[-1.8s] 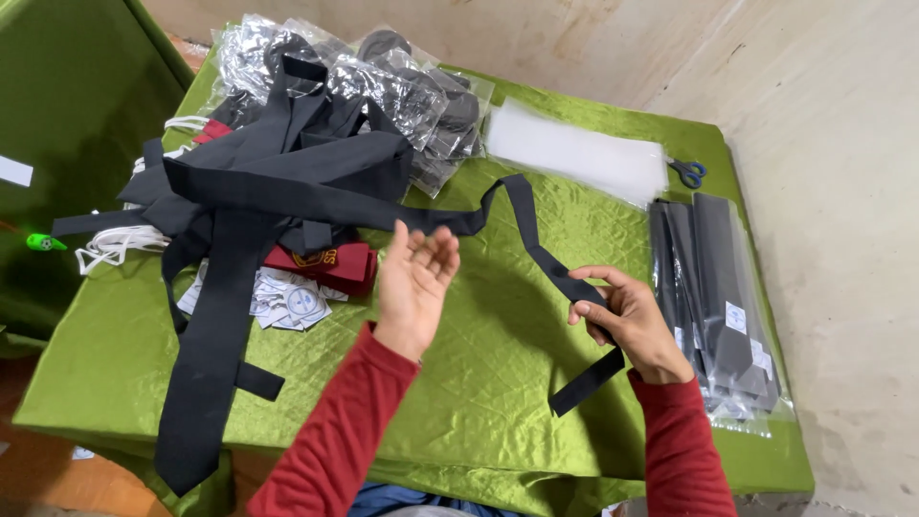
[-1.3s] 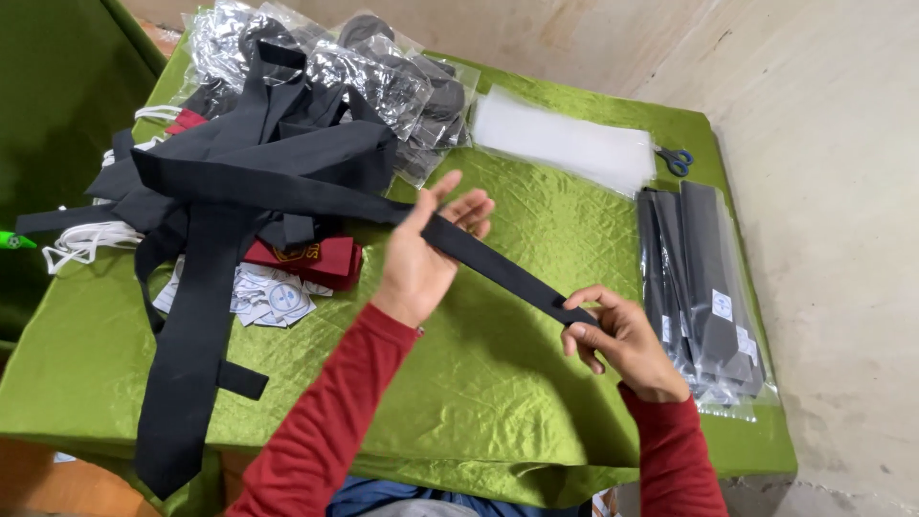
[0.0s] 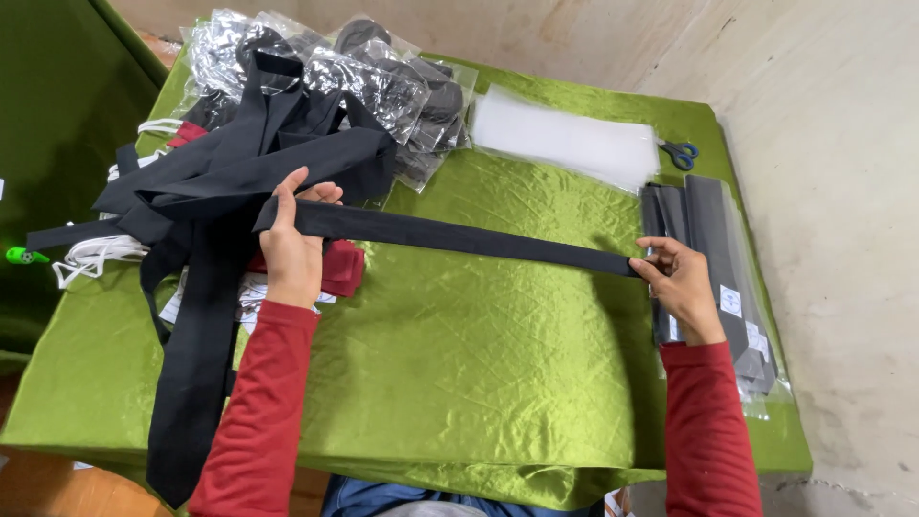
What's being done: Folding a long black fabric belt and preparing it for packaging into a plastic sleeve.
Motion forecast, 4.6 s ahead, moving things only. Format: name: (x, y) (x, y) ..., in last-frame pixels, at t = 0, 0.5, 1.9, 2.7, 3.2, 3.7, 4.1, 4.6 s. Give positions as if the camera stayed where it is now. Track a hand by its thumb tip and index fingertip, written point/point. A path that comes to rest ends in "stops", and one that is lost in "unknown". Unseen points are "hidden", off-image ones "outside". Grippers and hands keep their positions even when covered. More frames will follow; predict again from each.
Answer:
long black fabric tie: (337, 221) (352, 237) (334, 243) stops
left hand: (279, 187)/(305, 171) (319, 214)/(307, 187) (298, 211)/(296, 196) (277, 212)/(286, 201) (283, 211)/(293, 202) (277, 214)/(287, 204) (281, 216)/(292, 206) (288, 216)/(296, 206)
right hand: (632, 263)/(639, 243) (470, 270)/(474, 232) (359, 279)/(364, 233) (593, 243)/(596, 205) (361, 279)/(371, 233) (548, 235)/(568, 211) (449, 247)/(458, 216) (432, 259)/(443, 224)

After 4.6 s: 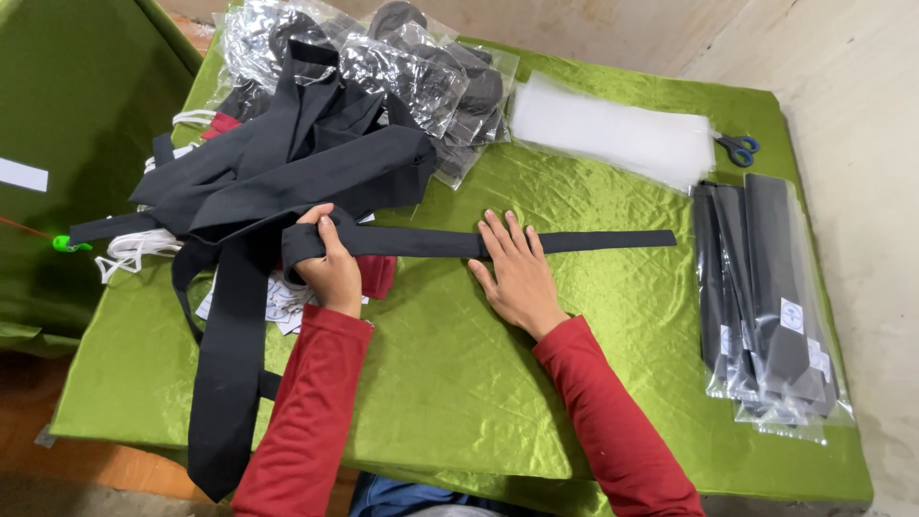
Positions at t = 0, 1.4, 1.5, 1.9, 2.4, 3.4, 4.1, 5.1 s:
long black fabric tie: (365, 240) (370, 239) (371, 240) (367, 241) (361, 237) (398, 269) (558, 330) (513, 273)
left hand: (323, 217)/(331, 206) (325, 216)/(333, 207) (325, 217)/(334, 206) (319, 217)/(328, 207) (315, 216)/(326, 203) (437, 250)/(459, 243) (512, 376)/(520, 414) (445, 250)/(478, 231)
right hand: (469, 262)/(481, 225) (474, 251)/(485, 219) (464, 259)/(478, 217) (505, 261)/(518, 226) (491, 248)/(500, 207) (495, 299)/(509, 225) (603, 261)/(584, 235) (599, 261)/(598, 240)

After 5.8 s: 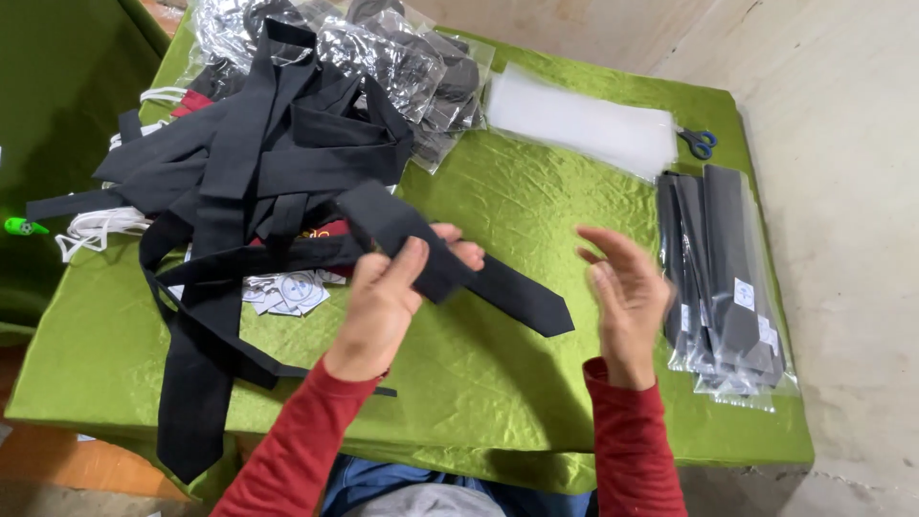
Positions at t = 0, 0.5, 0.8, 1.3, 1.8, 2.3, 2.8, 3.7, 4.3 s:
long black fabric tie: (409, 241) (474, 279) (576, 296) (461, 216) (410, 250) (448, 381) (494, 443) (438, 187) (389, 322)
small white printed label: hidden hidden hidden (449, 307) (449, 307) (465, 290) (326, 285) hidden hidden
left hand: (416, 236)/(454, 225) (509, 291)/(483, 326) (628, 321)/(606, 353) (340, 87)/(347, 112) (195, 149)/(221, 147) (453, 375)/(453, 382) (523, 459)/(523, 456) (375, 79)/(407, 99) (178, 171)/(181, 202)
right hand: (594, 260)/(596, 228) (472, 319)/(485, 256) (491, 344)/(488, 269) (590, 334)/(583, 322) (633, 320)/(627, 313) (486, 298)/(479, 285) (347, 334)/(328, 296) (480, 383)/(495, 388) (702, 251)/(677, 215)

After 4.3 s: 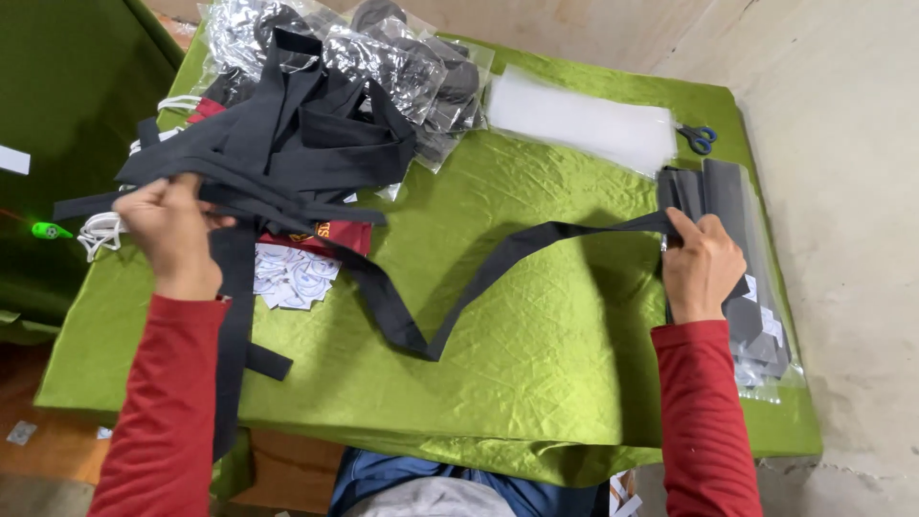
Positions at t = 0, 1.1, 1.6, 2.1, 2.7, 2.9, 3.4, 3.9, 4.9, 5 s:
long black fabric tie: (395, 316) (335, 292) (484, 265) (483, 264) (488, 268) (483, 268) (470, 266) (475, 267) (466, 266) (459, 268)
right hand: (702, 244)/(677, 209) (624, 249)/(605, 215) (486, 251)/(483, 195) (575, 207)/(547, 194) (667, 183)/(630, 205) (632, 195)/(618, 221) (615, 215)/(624, 202) (610, 216)/(614, 238) (632, 213)/(634, 238) (628, 214)/(626, 237)

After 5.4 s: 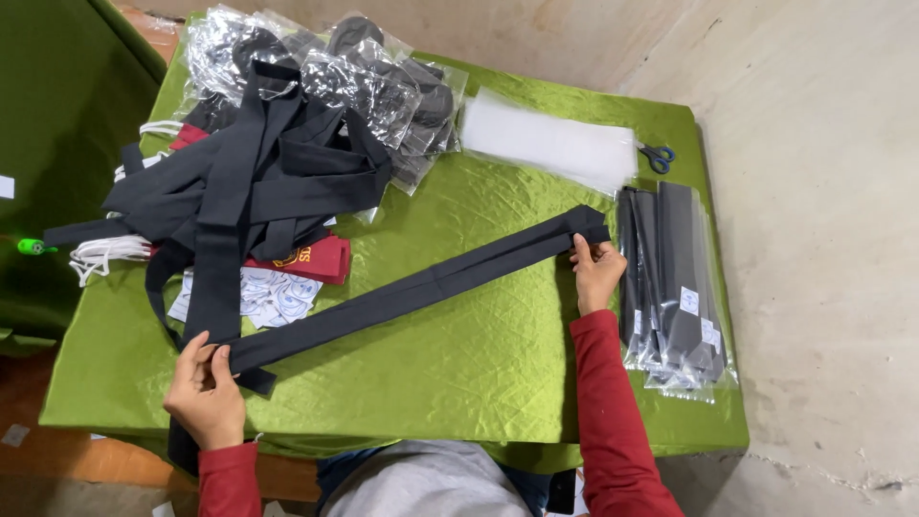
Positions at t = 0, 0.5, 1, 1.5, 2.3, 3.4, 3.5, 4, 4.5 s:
long black fabric tie: (416, 292) (416, 291) (417, 288) (416, 292) (428, 286) (443, 283) (443, 283) (434, 285) (434, 288)
left hand: (218, 349)/(205, 335) (233, 348)/(213, 339) (246, 348)/(220, 329) (231, 353)/(212, 339) (266, 352)/(232, 325) (283, 366)/(263, 345) (282, 364)/(260, 341) (262, 359)/(241, 338) (264, 363)/(255, 345)
right hand: (577, 234)/(585, 260) (578, 226)/(581, 242) (575, 221)/(584, 236) (580, 216)/(578, 228) (593, 215)/(591, 226) (644, 180)/(641, 193) (628, 186)/(630, 196) (611, 199)/(624, 194) (611, 198)/(622, 198)

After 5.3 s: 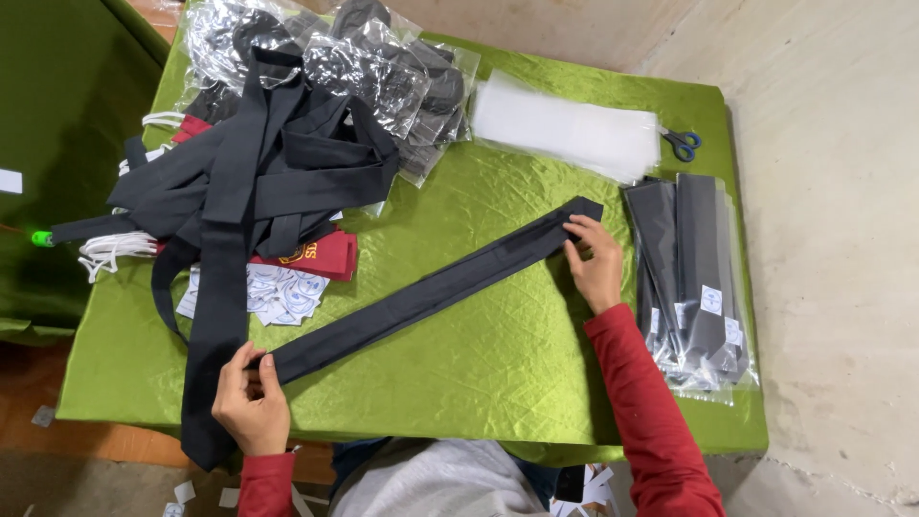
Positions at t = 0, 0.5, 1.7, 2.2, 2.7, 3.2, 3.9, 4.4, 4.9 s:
left hand: (263, 356)/(253, 343) (246, 358)/(230, 352) (536, 298)/(530, 254) (536, 301)/(530, 256) (535, 301)/(524, 253) (536, 302)/(523, 252) (441, 379)/(444, 362) (281, 369)/(266, 342) (282, 370)/(261, 343)
right hand: (568, 240)/(564, 227) (573, 236)/(574, 228) (567, 206)/(574, 181) (555, 217)/(555, 191) (593, 214)/(592, 207) (565, 245)/(578, 217) (608, 256)/(603, 245) (571, 232)/(575, 204) (554, 249)/(552, 218)

